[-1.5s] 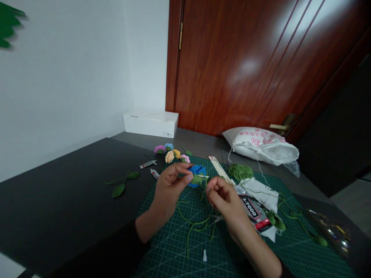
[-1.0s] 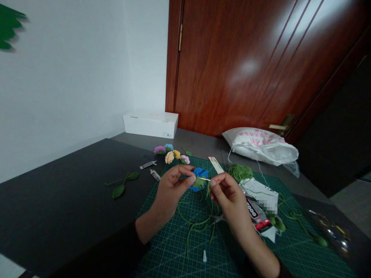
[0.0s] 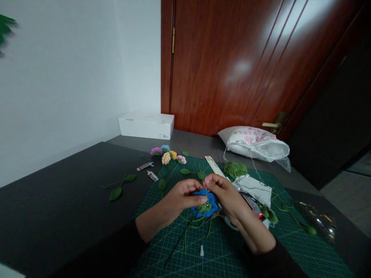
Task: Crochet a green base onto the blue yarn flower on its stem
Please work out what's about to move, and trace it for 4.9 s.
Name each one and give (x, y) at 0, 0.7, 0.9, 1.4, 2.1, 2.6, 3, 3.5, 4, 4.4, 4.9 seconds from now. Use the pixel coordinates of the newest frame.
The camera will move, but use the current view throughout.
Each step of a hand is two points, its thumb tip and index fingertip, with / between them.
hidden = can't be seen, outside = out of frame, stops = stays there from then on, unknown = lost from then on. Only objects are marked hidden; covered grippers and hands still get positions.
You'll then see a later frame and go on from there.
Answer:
blue crochet flower with green base and stem: (205, 204) (209, 220) (206, 210) (199, 196) (202, 203) (197, 183) (197, 178) (197, 178) (197, 179) (197, 181) (203, 187)
metal yarn needle: hidden hidden hidden hidden hidden (207, 188) (214, 178) (215, 178) (214, 179) (216, 176) (219, 172)
left hand: (209, 201)/(204, 194) (214, 214)/(211, 206) (210, 203)/(207, 198) (202, 186)/(200, 184) (205, 192)/(203, 190) (197, 183)/(197, 172) (195, 185)/(195, 175) (195, 184)/(195, 174) (195, 184)/(193, 175) (198, 183)/(197, 175) (204, 193)/(202, 185)
right hand: (204, 178)/(207, 188) (222, 164)/(220, 182) (220, 164)/(220, 180) (206, 187)/(205, 186) (213, 172)/(213, 172) (204, 178)/(205, 185) (204, 177)/(206, 181) (204, 178)/(205, 181) (203, 179)/(204, 182) (206, 179)/(208, 174) (212, 174)/(212, 180)

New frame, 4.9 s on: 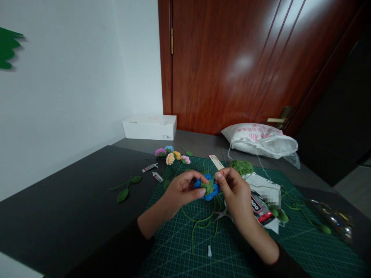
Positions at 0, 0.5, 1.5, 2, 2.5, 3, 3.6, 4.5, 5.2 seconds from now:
blue crochet flower with green base and stem: (208, 187) (199, 182) (198, 181) (202, 186) (202, 193) (202, 196) (201, 188) (198, 178) (197, 178)
metal yarn needle: (223, 171) (225, 167) (210, 180) (209, 182) (211, 187) (210, 191) (210, 182) (203, 171) (202, 170)
left hand: (208, 193)/(206, 185) (205, 191)/(199, 180) (204, 189)/(199, 179) (205, 196)/(199, 184) (205, 204)/(196, 187) (207, 207)/(200, 189) (206, 198)/(198, 183) (201, 187)/(190, 176) (199, 186)/(189, 176)
right hand: (216, 174)/(216, 179) (226, 168)/(223, 166) (214, 181)/(212, 184) (215, 179)/(212, 183) (212, 184)/(217, 193) (211, 189)/(217, 195) (212, 180)/(217, 188) (216, 174)/(220, 178) (228, 161)/(226, 169)

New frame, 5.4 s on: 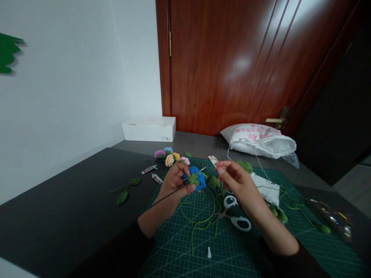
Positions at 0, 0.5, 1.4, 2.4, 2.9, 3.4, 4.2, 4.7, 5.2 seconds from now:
blue crochet flower with green base and stem: (195, 179) (196, 179) (197, 181) (201, 182) (201, 180) (203, 182) stops
metal yarn needle: (201, 171) (200, 172) (187, 181) (205, 179) (205, 172) (206, 173) (208, 172) (209, 173) (211, 175)
left hand: (197, 187)/(188, 177) (198, 187)/(189, 177) (199, 187)/(188, 180) (200, 189)/(204, 194) (201, 188)/(199, 187) (203, 189)/(199, 187) (204, 191)/(199, 187) (204, 191)/(199, 188) (206, 193)/(202, 191)
right hand: (217, 170)/(216, 167) (212, 178)/(211, 169) (218, 180)/(218, 185) (210, 177)/(207, 176) (212, 175)/(212, 180) (212, 175)/(212, 176) (215, 175)/(219, 175) (213, 176)/(220, 173) (215, 176)/(222, 175)

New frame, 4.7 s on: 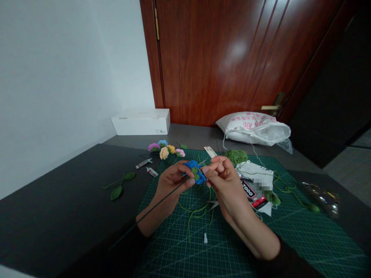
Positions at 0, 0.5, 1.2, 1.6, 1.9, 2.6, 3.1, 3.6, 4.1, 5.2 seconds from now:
right hand: (205, 166)/(213, 163) (207, 166)/(215, 165) (206, 167)/(214, 166) (208, 167)/(214, 165) (209, 166)/(214, 165) (211, 164)/(216, 165) (207, 164)/(208, 162) (203, 166)/(203, 167) (202, 166)/(202, 171) (205, 166)/(206, 169)

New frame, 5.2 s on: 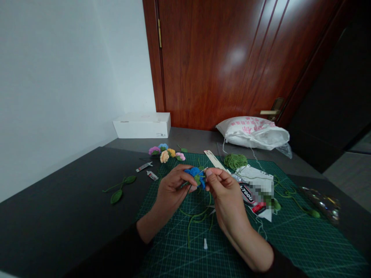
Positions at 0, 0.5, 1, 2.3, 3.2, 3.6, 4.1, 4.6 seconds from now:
left hand: (197, 185)/(195, 187) (197, 185)/(196, 188) (198, 185)/(196, 188) (194, 185)/(195, 190) (193, 184)/(195, 189) (194, 184)/(195, 189) (195, 186)/(196, 192) (195, 184)/(186, 178)

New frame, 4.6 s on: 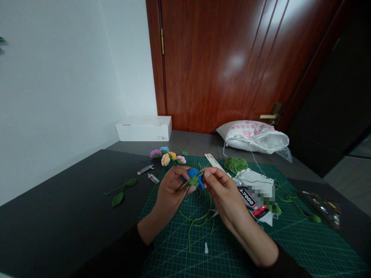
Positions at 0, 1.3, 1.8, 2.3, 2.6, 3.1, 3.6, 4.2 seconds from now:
left hand: (197, 187)/(188, 181) (200, 191)/(202, 171) (201, 192)/(202, 175) (201, 190)/(202, 174) (201, 191)/(201, 175) stops
right hand: (205, 171)/(204, 174) (203, 175)/(206, 180) (202, 174)/(205, 180) (203, 173)/(205, 181) (202, 175)/(203, 181) (201, 174)/(203, 182) (201, 174)/(203, 183) (200, 175)/(199, 177)

